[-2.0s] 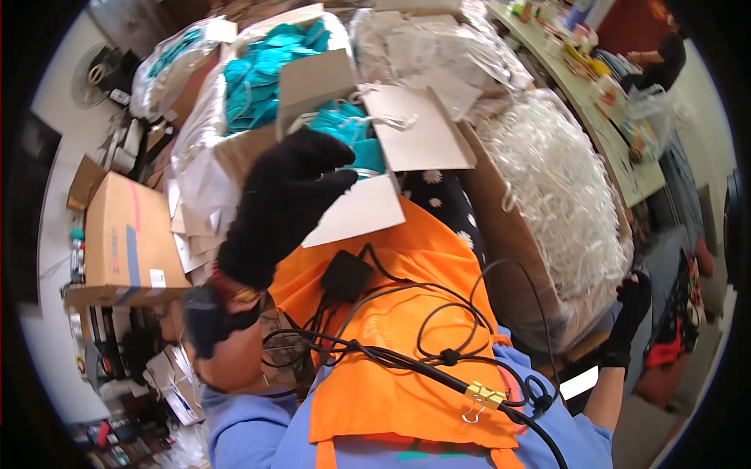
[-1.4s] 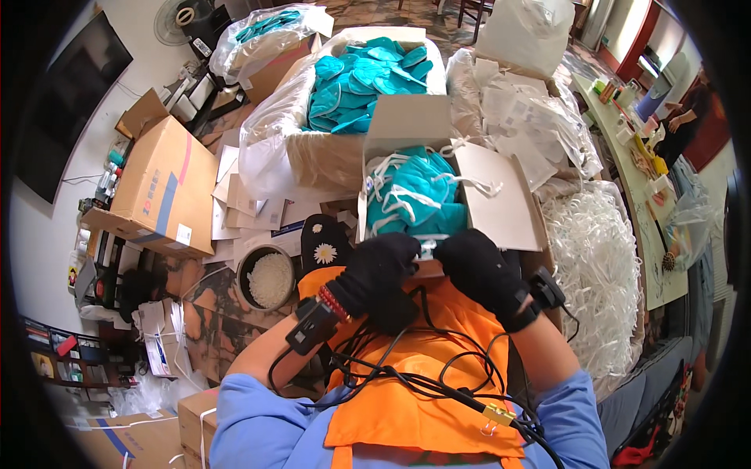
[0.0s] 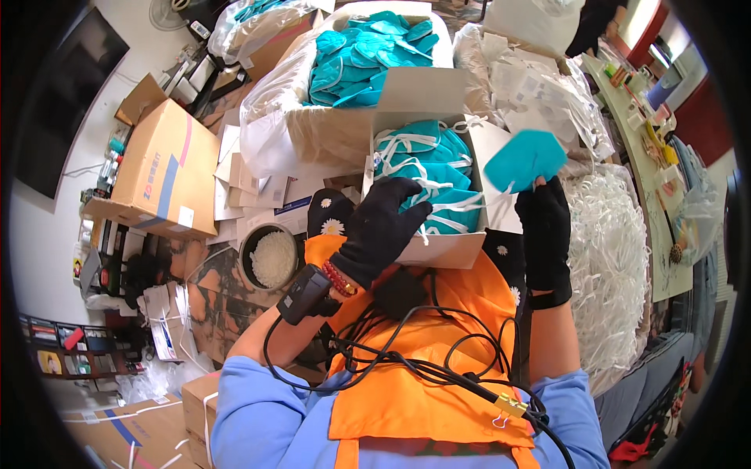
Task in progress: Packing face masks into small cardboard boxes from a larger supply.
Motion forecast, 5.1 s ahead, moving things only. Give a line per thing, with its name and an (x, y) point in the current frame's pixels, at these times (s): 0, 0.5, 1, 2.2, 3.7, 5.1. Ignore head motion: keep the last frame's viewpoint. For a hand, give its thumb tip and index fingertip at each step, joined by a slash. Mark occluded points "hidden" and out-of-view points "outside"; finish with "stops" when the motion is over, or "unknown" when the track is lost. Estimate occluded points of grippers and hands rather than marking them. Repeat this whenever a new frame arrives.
stack of teal face masks: (524, 161) (542, 230) (472, 176) (540, 138) (473, 194) (461, 193)
bunch of white elastic straps: hidden (492, 234) (465, 238) hidden (436, 273) (469, 283)
left hand: (428, 207)/(419, 187) (462, 206)/(464, 190) (451, 148)/(460, 140) (504, 185)/(508, 158) (400, 179)/(395, 198) (452, 207)/(446, 198)
right hand: (542, 180)/(534, 173) (566, 223)/(553, 214) (509, 178)/(497, 174) (534, 178)/(537, 155) (454, 237)/(448, 237) (461, 242)/(460, 262)

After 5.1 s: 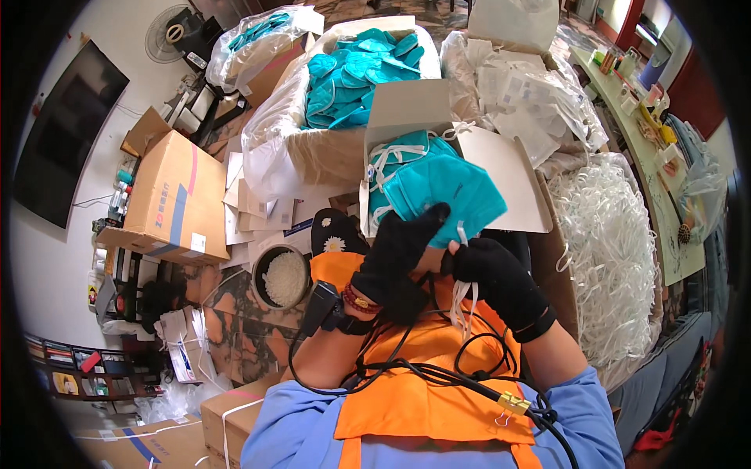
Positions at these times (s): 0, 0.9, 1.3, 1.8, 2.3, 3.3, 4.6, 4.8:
stack of teal face masks: (448, 199) (458, 213) (473, 216) hidden hidden hidden hidden hidden
bunch of white elastic straps: (464, 285) (513, 236) (634, 197) (517, 220) (482, 200) (500, 188) (507, 185) (504, 183)
left hand: (442, 214)/(437, 206) (480, 244)/(474, 250) (474, 247)/(474, 241) (434, 55)/(445, 53) (474, 194)/(489, 183) (466, 213)/(478, 205) (477, 218)/(488, 219) (477, 216)/(488, 213)
right hand: (452, 247)/(454, 265) (517, 206)/(510, 189) (624, 199)/(630, 183) (527, 203)/(515, 209) (486, 197)/(481, 192) (510, 155)/(500, 168) (530, 147)/(517, 160) (533, 147)/(520, 160)

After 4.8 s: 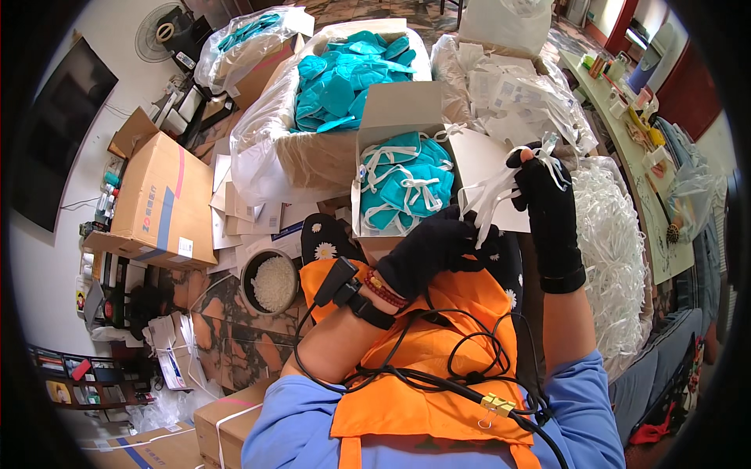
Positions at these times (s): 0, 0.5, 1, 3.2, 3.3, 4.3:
bunch of white elastic straps: (500, 189) (504, 191) (508, 204) (485, 346) (487, 356) (448, 370)
left hand: (473, 221)/(483, 218) (475, 213)/(484, 229) (466, 231)/(476, 241) (471, 320)/(480, 310) (470, 324)/(480, 314) (416, 373)/(414, 368)
right hand: (529, 153)/(516, 167) (532, 155)/(518, 171) (545, 167)/(530, 180) (479, 372)/(461, 352) (479, 383)/(462, 364) (479, 419)/(472, 402)

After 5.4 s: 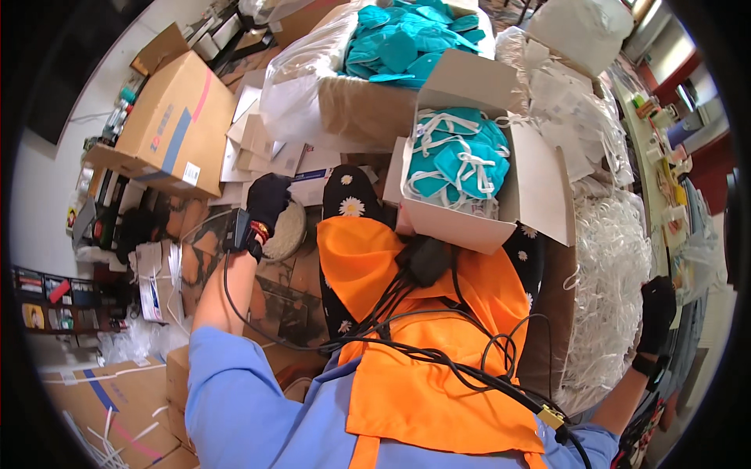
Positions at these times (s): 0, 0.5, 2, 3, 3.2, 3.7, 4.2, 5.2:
stack of teal face masks: hidden hidden (477, 242) (495, 220) (492, 225) (555, 172) (526, 178) (521, 210)
bunch of white elastic straps: hidden hidden hidden hidden hidden (517, 203) (497, 181) (458, 143)
left hand: (283, 193)/(286, 186) (440, 188)/(454, 155) (449, 147)/(448, 136) (495, 187)/(491, 175) (490, 196)/(493, 183) (437, 123)/(441, 125) (508, 177)/(500, 170) (408, 121)/(429, 127)
right hand: (646, 286)/(655, 279) (527, 210)/(532, 185) (505, 244)/(503, 228) (523, 228)/(537, 198) (521, 224)/(517, 213) (588, 178)/(563, 163) (559, 185)/(556, 165) (556, 204)/(538, 204)

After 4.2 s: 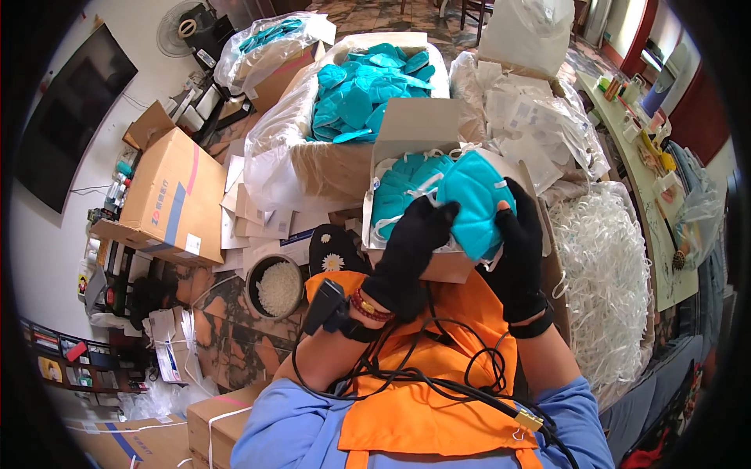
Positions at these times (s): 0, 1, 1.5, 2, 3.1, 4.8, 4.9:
stack of teal face masks: (475, 205) (477, 236) (452, 241) (434, 259) (457, 231) (464, 208) (460, 207)
bunch of white elastic straps: (444, 216) (405, 189) hidden hidden (475, 281) (458, 290) (458, 293)
left hand: (456, 209)/(453, 203) (359, 179)/(379, 179) (454, 227)/(447, 210) (449, 248)/(444, 226) (460, 275)/(460, 254) (459, 221)/(459, 217) (456, 221)/(456, 217)
right hand: (506, 204)/(505, 184) (512, 222)/(495, 226) (478, 243)/(479, 238) (457, 269)/(452, 243) (489, 257)/(487, 253) (465, 261)/(460, 262) (463, 260)/(457, 261)

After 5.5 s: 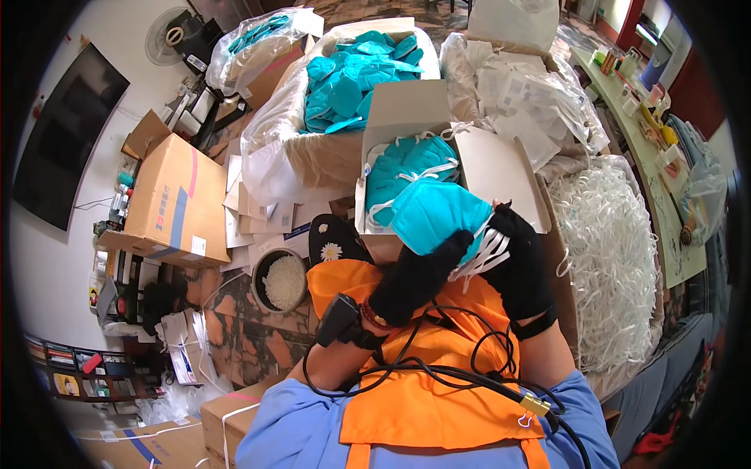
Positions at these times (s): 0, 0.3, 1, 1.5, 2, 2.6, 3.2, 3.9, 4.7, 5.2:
stack of teal face masks: (440, 219) (456, 247) hidden hidden hidden hidden hidden hidden hidden hidden
bunch of white elastic straps: (486, 251) (596, 191) (497, 249) (511, 209) (507, 210) (518, 217) (519, 213) (527, 215) (512, 255) (469, 363)
left hand: (457, 246)/(463, 232) (465, 267)/(466, 258) (460, 111)/(491, 134) (494, 235)/(509, 229) (491, 222)/(504, 236) (495, 256)/(497, 274) (485, 260)/(487, 260) (502, 239)/(515, 249) (488, 269)/(485, 268) (441, 367)/(427, 356)
right hand: (476, 246)/(479, 217) (579, 202)/(587, 184) (507, 230)/(495, 230) (533, 187)/(526, 168) (539, 167)/(527, 172) (543, 171)/(533, 175) (551, 166)/(540, 177) (563, 173)/(551, 173) (522, 247)/(516, 225) (485, 377)/(483, 373)

